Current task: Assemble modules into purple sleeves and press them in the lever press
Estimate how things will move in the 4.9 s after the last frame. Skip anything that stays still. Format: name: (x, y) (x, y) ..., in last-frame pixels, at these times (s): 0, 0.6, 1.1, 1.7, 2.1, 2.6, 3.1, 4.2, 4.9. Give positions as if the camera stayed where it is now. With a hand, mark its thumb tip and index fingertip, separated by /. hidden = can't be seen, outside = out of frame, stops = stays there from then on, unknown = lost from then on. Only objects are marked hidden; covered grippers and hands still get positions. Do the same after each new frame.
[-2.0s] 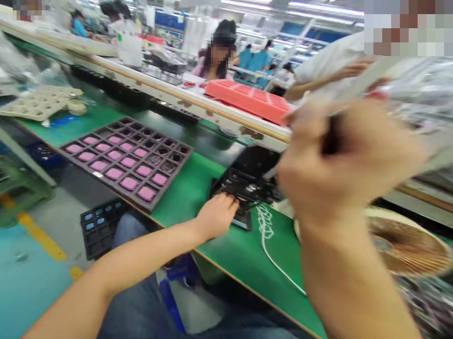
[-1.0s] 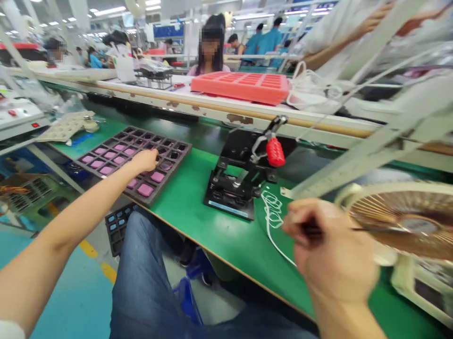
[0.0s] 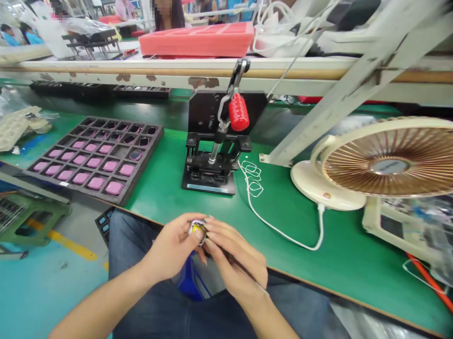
black tweezers: (237, 266) (237, 268) (240, 273) (306, 175) (406, 256) outside outside outside (246, 282)
purple module with yellow battery: (197, 231) (196, 230) (200, 231) (203, 224) (202, 234) (217, 250) (216, 250) (246, 246) (224, 242)
left hand: (210, 229)/(209, 220) (209, 230)/(208, 221) (205, 226)/(209, 217) (200, 216)/(208, 210) (205, 227)/(202, 216) (223, 242)/(219, 233) (217, 241)/(217, 230) (241, 237)/(239, 221) (231, 247)/(222, 226)
right hand: (209, 243)/(207, 238) (210, 247)/(204, 242) (214, 248)/(211, 242) (280, 166)/(278, 170) (386, 238)/(369, 230) outside outside outside (236, 260)/(233, 256)

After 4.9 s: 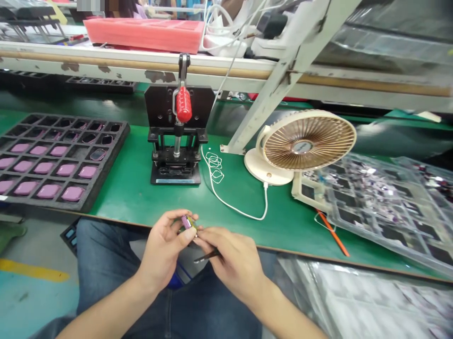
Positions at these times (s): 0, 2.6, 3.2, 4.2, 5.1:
black tweezers: (207, 256) hidden (232, 283) (204, 268) (209, 236)
purple module with yellow battery: (189, 226) (169, 269) (196, 250) (183, 236) (188, 251)
purple cover: hidden hidden (201, 250) (185, 235) (189, 251)
left hand: (194, 229)/(187, 213) (170, 273)/(183, 249) (200, 266)/(197, 235) (180, 234)/(182, 220) (179, 242)/(194, 240)

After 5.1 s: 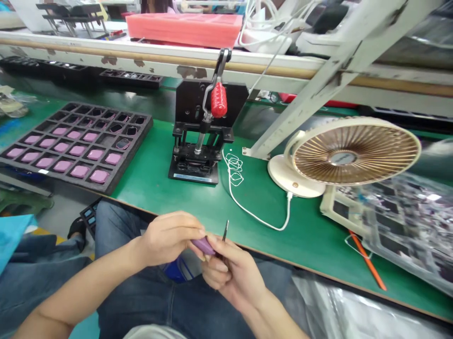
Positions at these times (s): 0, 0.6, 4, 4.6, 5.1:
black tweezers: (225, 235) (258, 154) hidden outside (247, 8)
red-handled press lever: (219, 100) (219, 100) (219, 100) (219, 100) (235, 41)
purple module with yellow battery: (202, 246) (191, 185) hidden hidden hidden
purple cover: (203, 246) (192, 185) hidden hidden hidden
left hand: (194, 236)/(211, 236) (190, 189)/(195, 187) (28, 229)/(43, 214) (192, 179)/(202, 162) (180, 184)/(193, 174)
right hand: (208, 232)/(205, 254) (220, 147)/(221, 131) (100, 142)/(106, 139) outside outside

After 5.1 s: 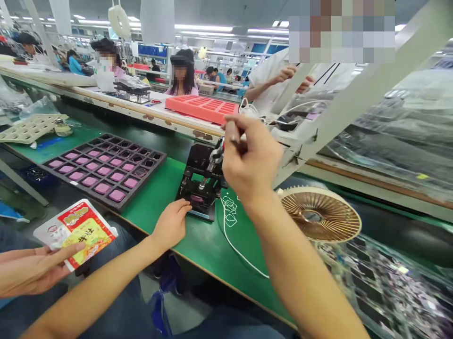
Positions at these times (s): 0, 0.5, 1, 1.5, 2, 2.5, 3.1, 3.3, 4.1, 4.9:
black tweezers: (237, 137) (248, 218) (253, 256) (230, 263) (196, 261) (193, 269) (196, 272) (195, 268) (197, 261) (258, 206)
red-handled press lever: (234, 137) (221, 162) stops
purple module with yellow battery: (139, 171) (139, 171) (152, 189) (173, 221) (169, 235) (168, 236) (171, 238) (171, 237) (172, 231) (173, 235)
left hand: (184, 214)/(196, 208) (160, 196)/(168, 194) (152, 167)/(147, 164) (176, 215)/(178, 212) (176, 235)/(181, 230) (175, 239)/(181, 230) (181, 234)/(184, 235) (178, 237)/(183, 233) (174, 226)/(181, 225) (173, 231)/(180, 225)
right hand: (232, 131)/(225, 123) (226, 193)/(228, 185) (260, 243)/(235, 244) (208, 253)/(210, 248) (179, 251)/(173, 243) (177, 255)/(169, 243) (181, 254)/(175, 245) (179, 253)/(173, 244) (186, 250)/(182, 243) (244, 201)/(243, 207)

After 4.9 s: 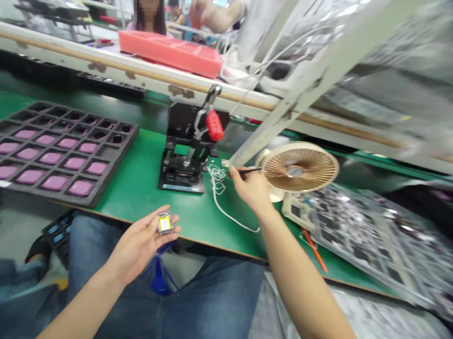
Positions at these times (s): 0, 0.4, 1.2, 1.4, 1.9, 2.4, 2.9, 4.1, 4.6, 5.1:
black tweezers: (248, 169) (259, 183) (345, 200) (359, 205) (216, 241) (192, 230) (191, 232) outside (413, 335) outside
purple module with yellow battery: (165, 223) (161, 231) (169, 241) (171, 244) (175, 219) (160, 218) (160, 221) hidden hidden (225, 273)
left hand: (164, 219)/(170, 208) (159, 225)/(162, 215) unknown
right hand: (234, 167)/(231, 173) (257, 178)/(244, 185) (323, 202)/(332, 205) (348, 204)/(351, 208) (189, 239)/(182, 248) (171, 227)/(169, 243) (171, 229)/(167, 243) outside (390, 321)/(400, 329) (316, 310)/(322, 311)

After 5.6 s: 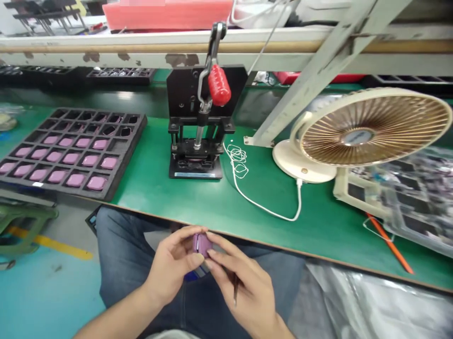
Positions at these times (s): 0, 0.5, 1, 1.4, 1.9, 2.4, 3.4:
black tweezers: (236, 285) (232, 295) (217, 300) (206, 277) (219, 227) (258, 75) (238, 183)
red-handled press lever: (219, 86) (219, 86) (219, 86) (219, 86) (219, 86) (240, 48) outside
purple module with yellow battery: (199, 246) (195, 249) (197, 243) (194, 247) (189, 231) (195, 176) hidden
purple cover: (204, 245) (199, 248) (200, 242) (195, 246) (190, 230) (196, 176) hidden
left hand: (204, 258)/(200, 230) (197, 266)/(195, 233) (199, 259)/(197, 230) (192, 243)/(190, 232) (176, 225)/(191, 218) (193, 175)/(198, 173) (192, 165)/(200, 160)
right hand: (211, 261)/(209, 254) (208, 262)/(201, 256) (210, 259)/(197, 249) (199, 258)/(198, 259) (206, 213)/(211, 235) (222, 34)/(212, 19) (220, 172)/(213, 156)

